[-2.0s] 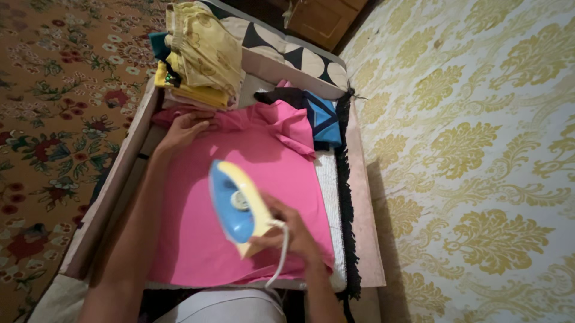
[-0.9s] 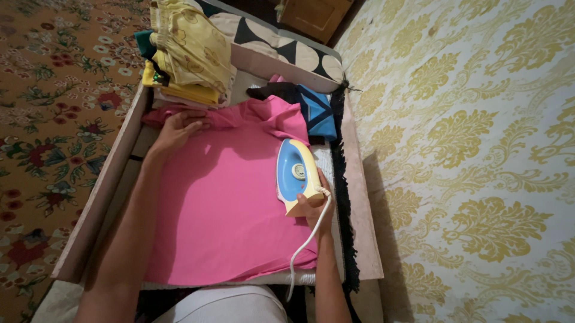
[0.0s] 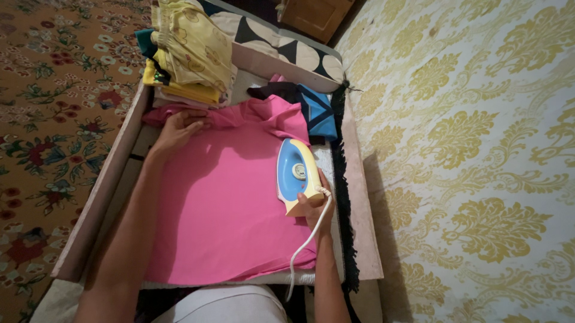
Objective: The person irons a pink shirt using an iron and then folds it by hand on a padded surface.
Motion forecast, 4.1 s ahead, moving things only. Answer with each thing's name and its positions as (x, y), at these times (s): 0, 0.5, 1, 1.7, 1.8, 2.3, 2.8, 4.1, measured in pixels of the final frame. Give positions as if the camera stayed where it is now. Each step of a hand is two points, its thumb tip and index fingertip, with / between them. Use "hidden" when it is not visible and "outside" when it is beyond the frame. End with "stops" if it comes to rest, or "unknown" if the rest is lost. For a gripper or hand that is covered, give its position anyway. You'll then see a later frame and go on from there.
blue and cream iron: (299, 175) (299, 174) (283, 158) (254, 133) (254, 137) (247, 160) (246, 129) (235, 164)
left hand: (201, 122)/(204, 113) (200, 122)/(204, 113) (230, 151)/(231, 133) (224, 146)/(223, 132) (225, 145)/(222, 134) (224, 145)/(221, 130) (218, 140)/(217, 128) (217, 136)/(215, 128)
right hand: (298, 195)/(319, 171) (290, 198)/(317, 169) (274, 179)/(293, 142) (244, 152)/(269, 119) (243, 156)/(267, 120) (238, 185)/(264, 145) (232, 145)/(262, 112) (223, 190)/(252, 147)

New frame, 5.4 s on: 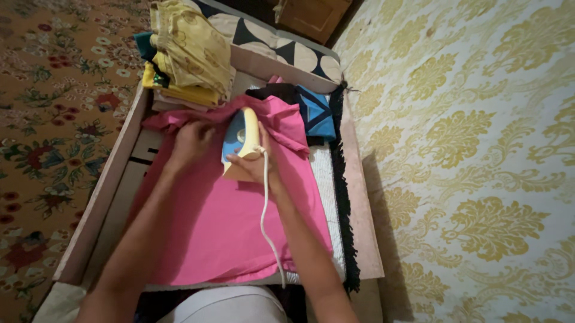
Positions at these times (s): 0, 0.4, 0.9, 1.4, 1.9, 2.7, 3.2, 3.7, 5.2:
blue and cream iron: (242, 141) (209, 173) (233, 161) (246, 163) (246, 163) (245, 163) (246, 164) (245, 164) (267, 160)
left hand: (212, 130)/(212, 124) (199, 115)/(204, 113) (201, 120)/(206, 113) (205, 124)/(208, 114) (205, 125)/(208, 116) (206, 125)/(209, 116) stops
right hand: (229, 158)/(257, 121) (198, 203)/(229, 153) (233, 184)/(247, 144) (247, 182)/(258, 151) (247, 182)/(258, 152) (247, 182)/(258, 152) (246, 183)/(258, 153) (246, 183)/(258, 153) (258, 176)/(277, 150)

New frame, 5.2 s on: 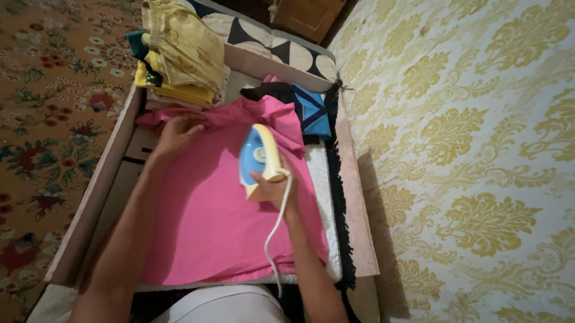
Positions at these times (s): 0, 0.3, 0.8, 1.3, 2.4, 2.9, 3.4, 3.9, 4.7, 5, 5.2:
blue and cream iron: (261, 159) (204, 177) (271, 171) (306, 173) (237, 198) (215, 171) (182, 251) (229, 175) (298, 202) (307, 203) (297, 181)
left hand: (203, 127)/(206, 118) (192, 118)/(197, 110) (200, 131)/(200, 122) (252, 167)/(243, 143) (290, 317)/(311, 272) (286, 311)/(311, 272) (279, 316)/(304, 276) (282, 308)/(305, 271) (199, 229)/(187, 194) (185, 221)/(162, 191) (156, 220)/(143, 200)
right hand: (251, 175)/(270, 149) (196, 209)/(211, 161) (267, 195)/(279, 167) (297, 189)/(318, 157) (255, 229)/(247, 178) (229, 200)/(227, 148) (225, 264)/(190, 225) (246, 200)/(237, 153) (315, 229)/(310, 185) (320, 224)/(318, 184) (304, 199)/(307, 162)

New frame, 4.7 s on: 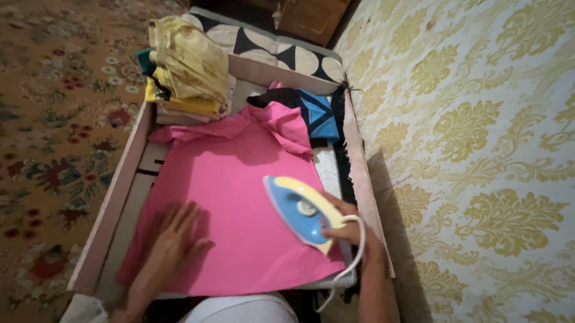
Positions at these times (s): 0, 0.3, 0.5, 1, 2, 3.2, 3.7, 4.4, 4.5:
blue and cream iron: (306, 211) (316, 211) (304, 189) (223, 240) (207, 245) (295, 171) (321, 211) (285, 209) (282, 205)
left hand: (208, 241)/(197, 207) (196, 234)/(172, 205) (169, 233)/(156, 214) (131, 256)/(128, 240) (186, 221)/(162, 191) (250, 173)/(243, 151) (242, 179)/(230, 154) (308, 318)/(334, 275) (306, 316)/(334, 280)
right hand: (324, 237)/(317, 193) (329, 232)/(325, 192) (312, 207)/(314, 170) (245, 263)/(231, 216) (224, 257)/(210, 215) (294, 176)/(300, 151) (328, 225)/(331, 191) (292, 219)/(295, 186) (289, 215)/(291, 182)

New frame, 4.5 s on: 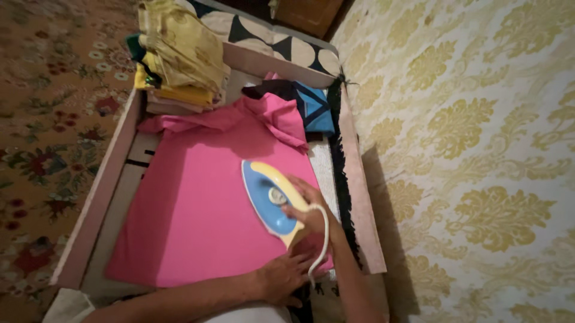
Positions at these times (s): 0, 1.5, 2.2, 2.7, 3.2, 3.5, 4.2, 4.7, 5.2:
blue and cream iron: (276, 198) (171, 232) (222, 192) (223, 219) (273, 196) (271, 219) (325, 196) (343, 157) (340, 150)
left hand: (298, 310)/(326, 273) (292, 312)/(304, 289) (294, 308)/(318, 278) (294, 313)/(314, 285) (266, 295)/(294, 260) (237, 218)/(250, 196) (233, 181)/(222, 149) (323, 196)/(319, 170) (335, 172)/(325, 148)
right hand: (283, 209)/(286, 175) (196, 242)/(173, 204) (236, 202)/(227, 165) (244, 226)/(228, 194) (283, 207)/(281, 176) (281, 230)/(274, 197) (334, 204)/(344, 178) (332, 186)/(354, 167) (331, 193)/(362, 155)

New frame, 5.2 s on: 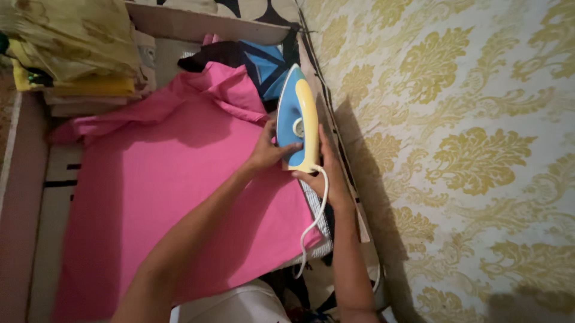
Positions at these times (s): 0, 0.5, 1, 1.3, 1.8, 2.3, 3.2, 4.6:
blue and cream iron: (298, 124) (299, 109) (302, 115) (305, 117) (313, 105) (314, 123) (308, 120) (308, 120)
pink shirt: (183, 188) (183, 188) (183, 188) (183, 188) (183, 188) (183, 188) (185, 187) (173, 196)
left hand: (299, 146)/(285, 120) (299, 126)/(279, 110) (304, 134)/(281, 116) (307, 135)/(284, 118) (304, 121)/(297, 91) (301, 136)/(297, 107) (231, 40)/(221, 38) (210, 59)/(201, 42)
right hand: (296, 175)/(323, 126) (320, 202)/(347, 153) (385, 193)/(391, 179) (392, 165)/(405, 149) (313, 175)/(333, 144) (274, 186)/(290, 152) (281, 205)/(287, 185) (245, 263)/(237, 212)

